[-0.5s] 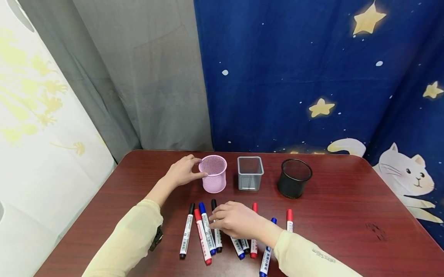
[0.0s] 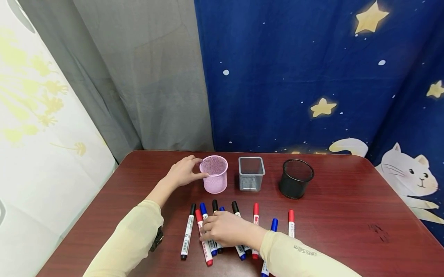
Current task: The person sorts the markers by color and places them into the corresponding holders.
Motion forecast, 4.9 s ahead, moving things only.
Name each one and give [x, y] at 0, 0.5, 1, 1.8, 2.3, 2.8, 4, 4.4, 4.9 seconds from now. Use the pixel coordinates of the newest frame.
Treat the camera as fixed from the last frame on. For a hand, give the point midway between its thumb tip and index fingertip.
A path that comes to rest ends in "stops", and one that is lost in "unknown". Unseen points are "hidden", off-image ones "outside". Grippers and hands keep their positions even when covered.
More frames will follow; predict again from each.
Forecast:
red-capped white marker: [204, 238] [203, 237] [203, 237] [203, 244] [211, 255] [218, 252] [222, 175] [219, 162] [216, 154]
right hand: [202, 240] [198, 242] [200, 243] [197, 251] [205, 263] [212, 254] [214, 172] [212, 158] [209, 150]

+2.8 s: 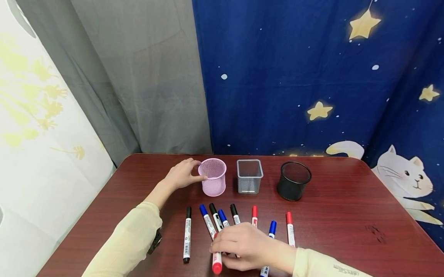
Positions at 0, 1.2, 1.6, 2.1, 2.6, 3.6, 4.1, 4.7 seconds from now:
red-capped white marker: [217, 253] [221, 177] [218, 164] [215, 157] [216, 156] [210, 170] [216, 169] [212, 171]
right hand: [211, 255] [213, 174] [211, 160] [208, 152] [208, 151] [208, 156] [213, 157] [216, 173]

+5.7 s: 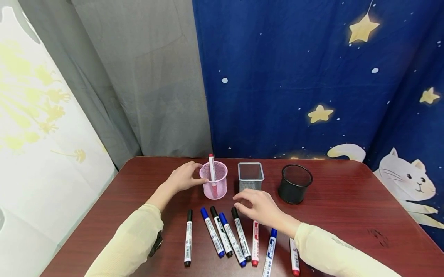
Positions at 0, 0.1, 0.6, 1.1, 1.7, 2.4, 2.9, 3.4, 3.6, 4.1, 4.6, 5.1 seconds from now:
red-capped white marker: [255, 238] [255, 238] [255, 238] [255, 238] [255, 238] [255, 238] [255, 239] [254, 235] [254, 233] [249, 226] [245, 218] [241, 209]
right hand: [231, 204] [233, 206] [241, 220] [248, 235] [251, 243] [250, 245] [249, 244] [249, 239] [248, 238] [242, 229] [239, 219] [235, 209]

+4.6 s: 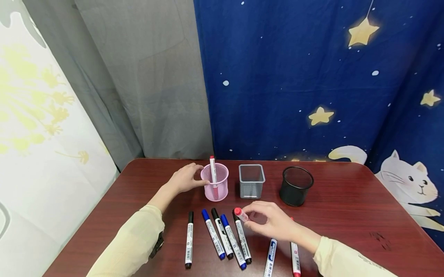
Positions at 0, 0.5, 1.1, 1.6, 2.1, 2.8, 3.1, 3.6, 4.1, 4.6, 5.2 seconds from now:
red-capped white marker: [246, 219] [241, 210] [236, 193] [232, 184] [230, 175] [225, 165] [225, 161] [221, 154] [220, 156] [220, 170] [222, 174]
right hand: [239, 220] [235, 210] [229, 190] [226, 181] [223, 172] [219, 162] [219, 158] [214, 150] [213, 152] [214, 157] [219, 157]

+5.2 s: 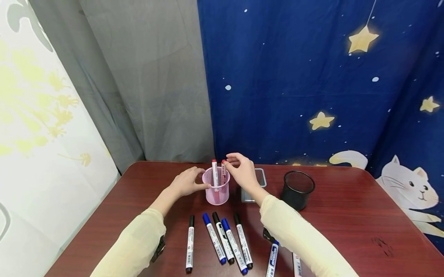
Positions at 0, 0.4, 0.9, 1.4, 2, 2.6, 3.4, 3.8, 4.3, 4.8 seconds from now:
red-capped white marker: [296, 262] [296, 262] [296, 262] [296, 262] [296, 262] [296, 262] [299, 252] [295, 252] stops
right hand: [221, 160] [225, 161] [230, 171] [239, 190] [257, 217] [274, 239] [286, 253] [286, 257] stops

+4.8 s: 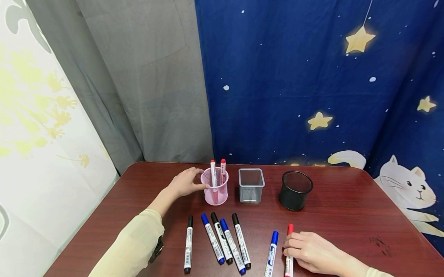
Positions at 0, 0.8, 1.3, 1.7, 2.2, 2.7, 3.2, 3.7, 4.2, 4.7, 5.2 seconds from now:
red-capped white marker: [290, 253] [284, 251] [278, 250] [273, 243] [265, 230] [255, 210] [247, 194] [237, 177] [226, 163] [222, 159] [218, 160]
right hand: [283, 259] [277, 255] [272, 252] [266, 244] [256, 230] [250, 210] [242, 195] [232, 176] [220, 163] [216, 157] [212, 158]

